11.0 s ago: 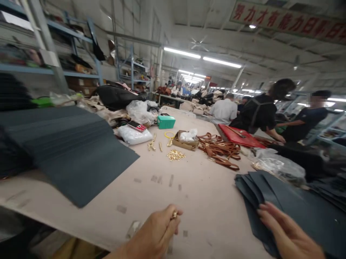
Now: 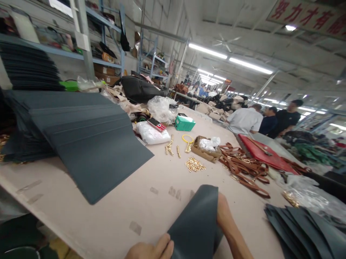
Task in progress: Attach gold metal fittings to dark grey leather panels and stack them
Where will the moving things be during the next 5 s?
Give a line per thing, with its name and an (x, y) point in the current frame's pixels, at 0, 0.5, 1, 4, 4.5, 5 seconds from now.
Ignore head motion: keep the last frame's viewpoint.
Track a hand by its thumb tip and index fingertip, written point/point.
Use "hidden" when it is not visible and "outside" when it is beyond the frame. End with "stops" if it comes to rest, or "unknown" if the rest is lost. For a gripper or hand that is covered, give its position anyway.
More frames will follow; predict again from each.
dark grey leather panel: (197, 223) (194, 227) (192, 231) hidden outside outside
right hand: (202, 194)/(200, 200) (190, 169)/(192, 174) (219, 169)/(217, 173) unknown

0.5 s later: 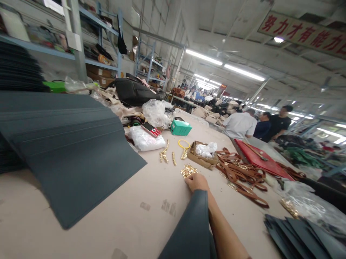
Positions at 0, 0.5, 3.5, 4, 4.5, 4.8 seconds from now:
right hand: (184, 178)/(187, 184) (215, 179)/(213, 183) unknown

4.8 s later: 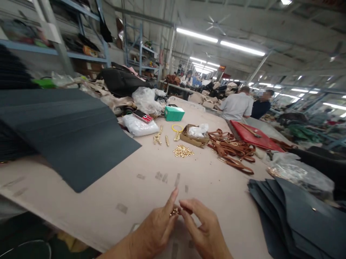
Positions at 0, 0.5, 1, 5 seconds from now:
dark grey leather panel: (89, 153) (89, 153) (89, 153) (151, 208)
handful of gold metal fittings: (175, 212) (160, 215) (156, 210) hidden
left hand: (174, 216)/(178, 189) (160, 221)/(165, 191) (153, 218)/(159, 188) (143, 246)/(141, 254)
right hand: (184, 214)/(177, 207) (166, 218)/(154, 217) (161, 212)/(154, 210) (157, 214)/(159, 215)

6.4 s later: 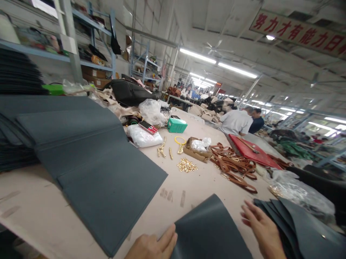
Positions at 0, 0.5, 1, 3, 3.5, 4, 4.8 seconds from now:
dark grey leather panel: (208, 234) (204, 233) (200, 231) (198, 247) (258, 242) outside outside
right hand: (243, 203)/(243, 203) (202, 173)/(199, 171) (196, 167)/(198, 168) (231, 240)/(232, 225) (308, 246)/(301, 221) outside (159, 255)/(152, 256)

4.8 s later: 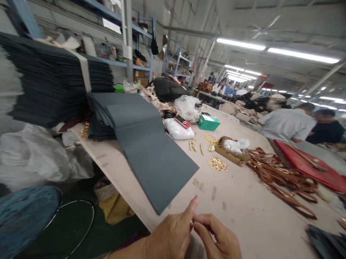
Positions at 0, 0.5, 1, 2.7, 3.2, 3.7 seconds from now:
dark grey leather panel: (159, 169) (161, 170) (172, 224) hidden hidden (217, 216)
right hand: (197, 224)/(191, 222) (170, 187)/(165, 192) (177, 226)/(174, 231) (224, 168)/(219, 167) unknown

